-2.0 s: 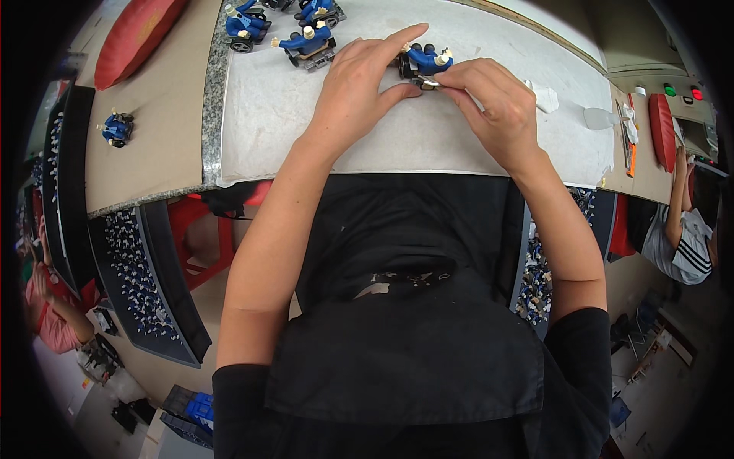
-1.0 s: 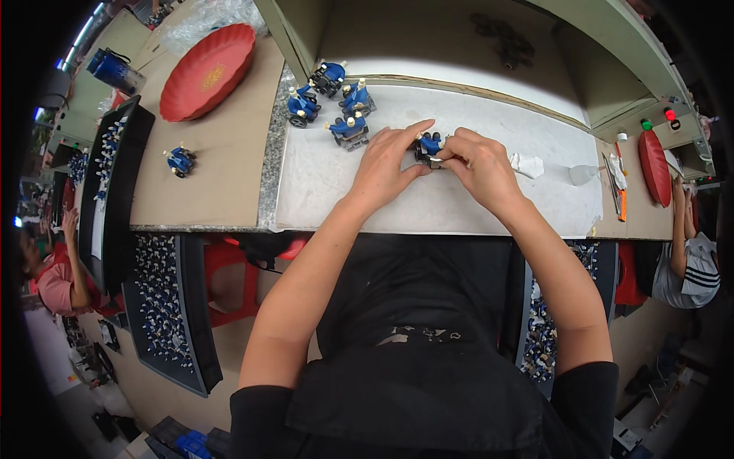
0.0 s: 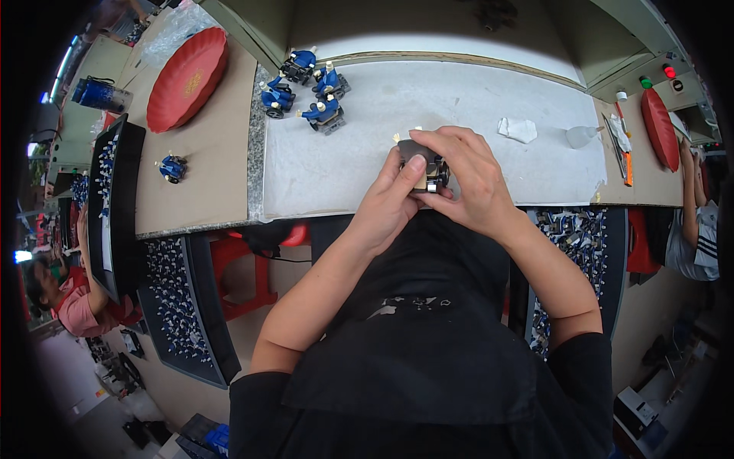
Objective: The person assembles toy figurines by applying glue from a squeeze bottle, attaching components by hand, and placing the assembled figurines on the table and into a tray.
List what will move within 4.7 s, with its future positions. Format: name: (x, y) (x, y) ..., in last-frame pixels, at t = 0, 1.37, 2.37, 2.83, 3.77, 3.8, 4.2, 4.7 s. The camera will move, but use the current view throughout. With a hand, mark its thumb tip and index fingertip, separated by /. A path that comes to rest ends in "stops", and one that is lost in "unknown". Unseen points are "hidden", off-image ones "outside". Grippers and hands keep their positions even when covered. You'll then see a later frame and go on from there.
blue wheeled toy figurine: (422, 168) (401, 240) (440, 295) (406, 269) (385, 246) (386, 244) (394, 240) (392, 244)
left hand: (415, 154)/(428, 142) (394, 274)/(403, 214) (433, 321)/(447, 271) (402, 305)/(401, 244) (397, 280)/(372, 209) (399, 281)/(375, 208) (399, 282)/(398, 210) (398, 283)/(399, 212)
right hand: (424, 180)/(417, 136) (403, 251)/(401, 237) (442, 316)/(427, 290) (400, 283)/(401, 263) (399, 271)/(385, 206) (400, 271)/(386, 204) (399, 256)/(398, 226) (392, 259)/(400, 230)

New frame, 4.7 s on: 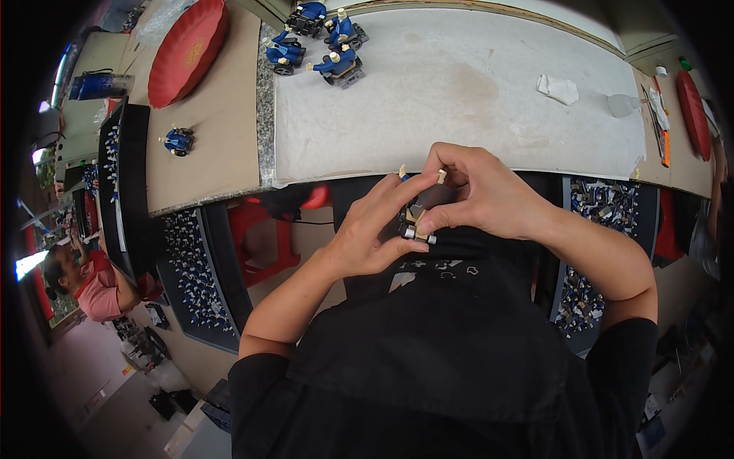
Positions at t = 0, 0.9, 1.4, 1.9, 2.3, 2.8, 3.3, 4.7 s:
blue wheeled toy figurine: (423, 210) (471, 214) (530, 238) (618, 323) hidden hidden hidden hidden
blue wheeled toy figurine: (178, 141) (178, 141) (178, 141) (178, 141) (178, 141) (178, 141) (182, 136) (458, 78)
translucent glue squeeze bottle: (623, 106) (623, 106) (623, 106) (623, 106) (623, 106) (623, 106) (623, 106) (572, 118)
left hand: (429, 254)/(431, 174) (461, 260)/(483, 184) (512, 273)/(530, 193) (513, 195)/(511, 136) (209, 108)/(174, 95) (180, 141)/(150, 148) (197, 134)/(162, 132) (455, 107)/(444, 50)
right hand: (422, 228)/(431, 194) (471, 236)/(477, 194) (516, 263)/(572, 215) (612, 315)/(625, 324) (594, 320)/(605, 320) (642, 276)/(649, 274) (638, 151)/(652, 143) (566, 124)/(577, 107)

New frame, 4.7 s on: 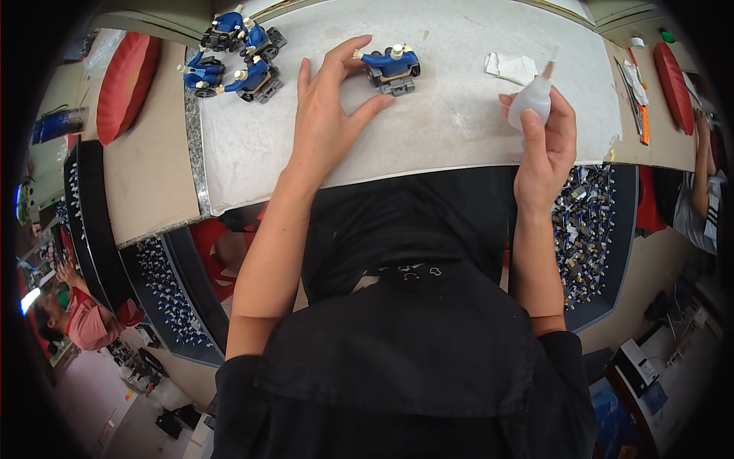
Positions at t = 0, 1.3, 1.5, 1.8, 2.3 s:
translucent glue squeeze bottle: (531, 101) (466, 124) stops
right hand: (522, 109)/(536, 87) (441, 136)/(473, 112) stops

